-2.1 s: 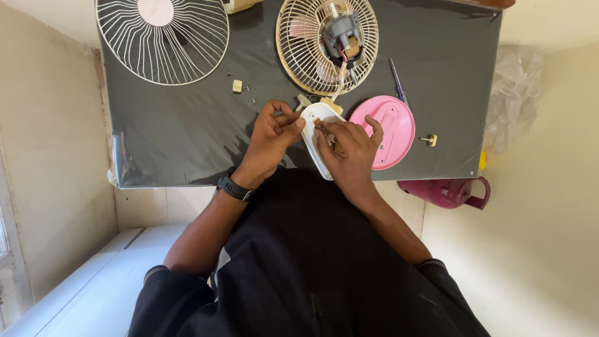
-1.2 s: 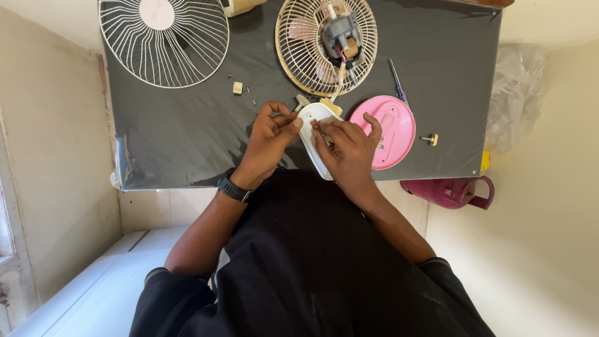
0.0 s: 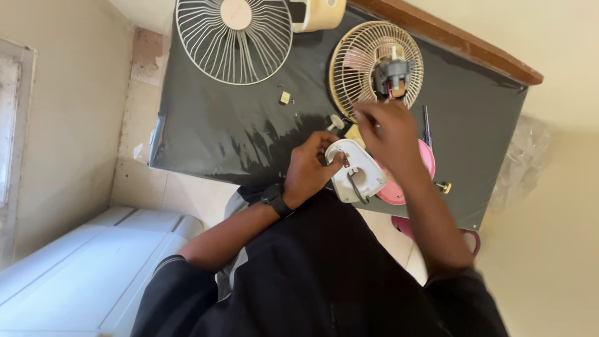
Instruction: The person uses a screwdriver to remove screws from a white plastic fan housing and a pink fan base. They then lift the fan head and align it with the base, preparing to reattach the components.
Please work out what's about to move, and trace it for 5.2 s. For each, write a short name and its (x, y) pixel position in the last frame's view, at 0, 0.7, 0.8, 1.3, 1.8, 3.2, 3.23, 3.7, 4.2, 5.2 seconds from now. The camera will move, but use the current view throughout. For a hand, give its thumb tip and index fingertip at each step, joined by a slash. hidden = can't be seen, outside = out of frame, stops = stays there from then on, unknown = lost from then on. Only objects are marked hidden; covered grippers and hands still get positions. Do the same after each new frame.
white plastic fan housing: (357, 171) (349, 162) (349, 163) (351, 163) (354, 167) (351, 171) (351, 171) (359, 187) (354, 184) (361, 178)
small brown clamp strip: (344, 160) (339, 154) (341, 155) (341, 154) (343, 156) (347, 158) (347, 159) (357, 167) stops
small metal screw: (296, 115) (290, 115) (290, 115) (286, 114) (371, 127) (352, 166) (352, 166) (364, 169) hidden hidden
left hand: (343, 154)/(337, 138) (338, 147)/(333, 134) (339, 149)/(335, 136) (340, 148)/(334, 135) (340, 149)/(335, 137) (343, 159)/(340, 138) (343, 159)/(340, 137) (352, 172)/(358, 160) (351, 174)/(350, 164) (354, 154)/(351, 137)
right hand: (358, 115)/(357, 108) (299, 116)/(293, 109) (298, 115)/(292, 109) (301, 118)/(291, 114) (376, 134)/(375, 124) (352, 179)/(350, 171) (352, 179)/(350, 171) (373, 178)/(372, 173) (358, 178)/(355, 173) (365, 179)/(366, 172)

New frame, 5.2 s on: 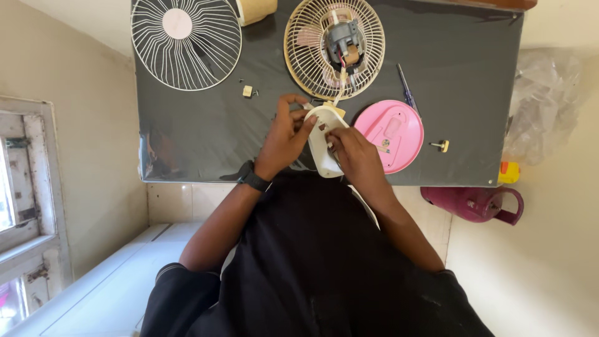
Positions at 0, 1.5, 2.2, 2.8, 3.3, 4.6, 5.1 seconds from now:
white plastic fan housing: (328, 140) (334, 133) stops
left hand: (314, 118)/(307, 101) (320, 111)/(319, 107) (308, 114)/(312, 110) (310, 113)/(312, 107) (310, 112)/(311, 107) (318, 117)/(315, 109) (328, 123)/(320, 106)
right hand: (333, 141)/(333, 133) (329, 118)/(333, 117) (330, 116)/(338, 118) (331, 114)/(340, 116) (329, 115)/(338, 117) (333, 121)/(336, 117) (335, 120)/(337, 114)

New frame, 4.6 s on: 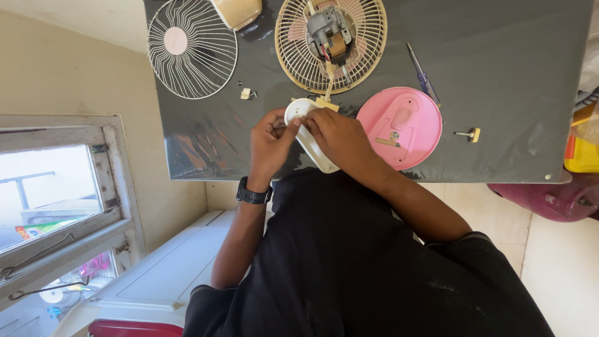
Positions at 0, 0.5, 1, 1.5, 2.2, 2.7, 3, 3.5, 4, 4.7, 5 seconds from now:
white plastic fan housing: (314, 136) (316, 135) (317, 134) (315, 135) (315, 135) (319, 134) (319, 134) (320, 135) (322, 136) stops
left hand: (297, 120)/(296, 111) (306, 126)/(299, 109) (306, 125)/(299, 109) (300, 123)/(296, 109) (299, 120)/(296, 109) (302, 119)/(297, 110) (302, 119)/(298, 110) (303, 121)/(298, 111) (305, 127)/(301, 113) (303, 131)/(310, 123) (300, 129)/(306, 120)
right hand: (309, 124)/(312, 120) (309, 123)/(311, 117) (309, 125)/(312, 119) (307, 123)/(316, 121) (306, 123)/(314, 121) (324, 123)/(325, 113) (314, 128)/(314, 119) (312, 125)/(310, 118) (311, 127)/(313, 121) (308, 132)/(311, 125) (314, 135)/(307, 121)

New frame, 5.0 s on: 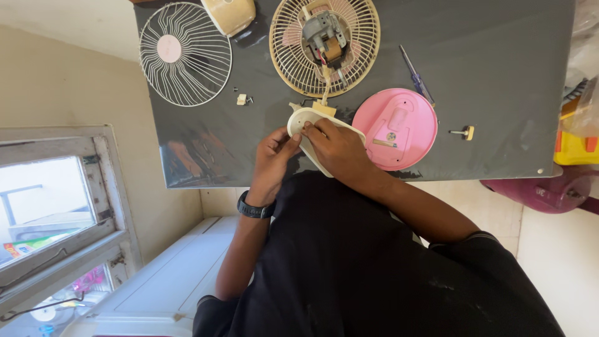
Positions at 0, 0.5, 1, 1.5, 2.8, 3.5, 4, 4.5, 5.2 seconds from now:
right hand: (311, 141)/(305, 127) (307, 134)/(309, 129) (303, 134)/(310, 132) (307, 135)/(310, 132) (313, 136)/(312, 128) (309, 134)/(324, 131) (318, 139)/(314, 126) (323, 139)/(316, 130) (417, 81)/(429, 78)

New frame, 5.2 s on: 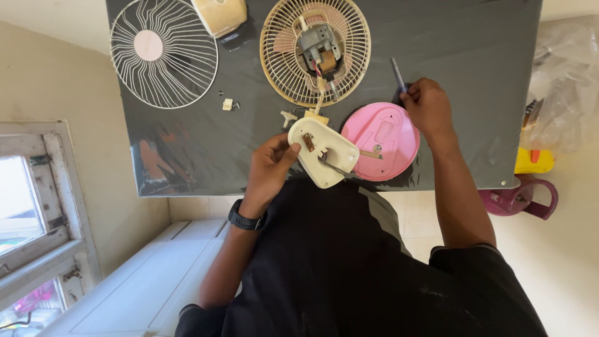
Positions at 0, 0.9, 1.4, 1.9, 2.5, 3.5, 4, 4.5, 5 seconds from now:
blue-handled screwdriver: (403, 84) (348, 157) (345, 158) (342, 157) (339, 157) (337, 153) (331, 151) stops
right hand: (403, 95)/(413, 92) (348, 168)/(352, 154) (344, 169)/(348, 155) (343, 169)/(347, 154) (345, 172)/(346, 151) (342, 161)/(354, 148) (339, 159)/(349, 157) (340, 165)/(346, 156) (338, 167)/(346, 158)

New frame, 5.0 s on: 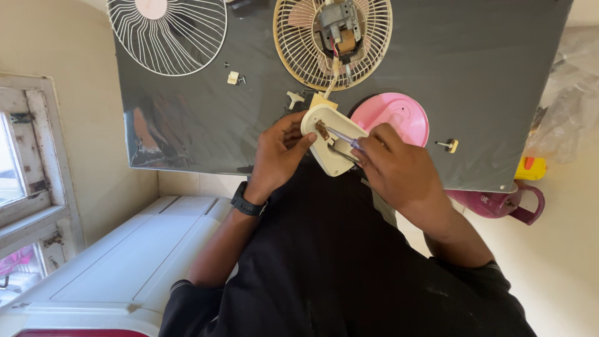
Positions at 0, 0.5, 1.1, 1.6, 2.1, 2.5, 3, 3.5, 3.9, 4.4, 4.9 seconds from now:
white plastic fan housing: (334, 139) (336, 142) (334, 141) (334, 142) (335, 144) (337, 142) (336, 142) (328, 131) stops
blue-handled screwdriver: (351, 141) (357, 145) (355, 142) (355, 142) (359, 145) (357, 146) (365, 141) (330, 130) (322, 128) stops
small brown clamp strip: (322, 130) (323, 133) (321, 133) (322, 135) (323, 136) (325, 134) (325, 134) (322, 116) stops
left hand: (314, 135)/(312, 114) (315, 137)/(313, 116) (314, 138)/(311, 120) (314, 141)/(310, 121) (315, 143)/(312, 121) (317, 141)/(314, 125) (318, 139)/(314, 121) (310, 121)/(311, 109) stops
right hand: (354, 156)/(363, 147) (351, 159)/(375, 138) (357, 148)/(360, 146) (357, 159)/(362, 146) (361, 153)/(370, 141) (357, 156)/(366, 149) (370, 150)/(377, 141) (321, 132)/(333, 114) (326, 133)/(331, 114) (322, 128)/(328, 119) (321, 127)/(329, 120)

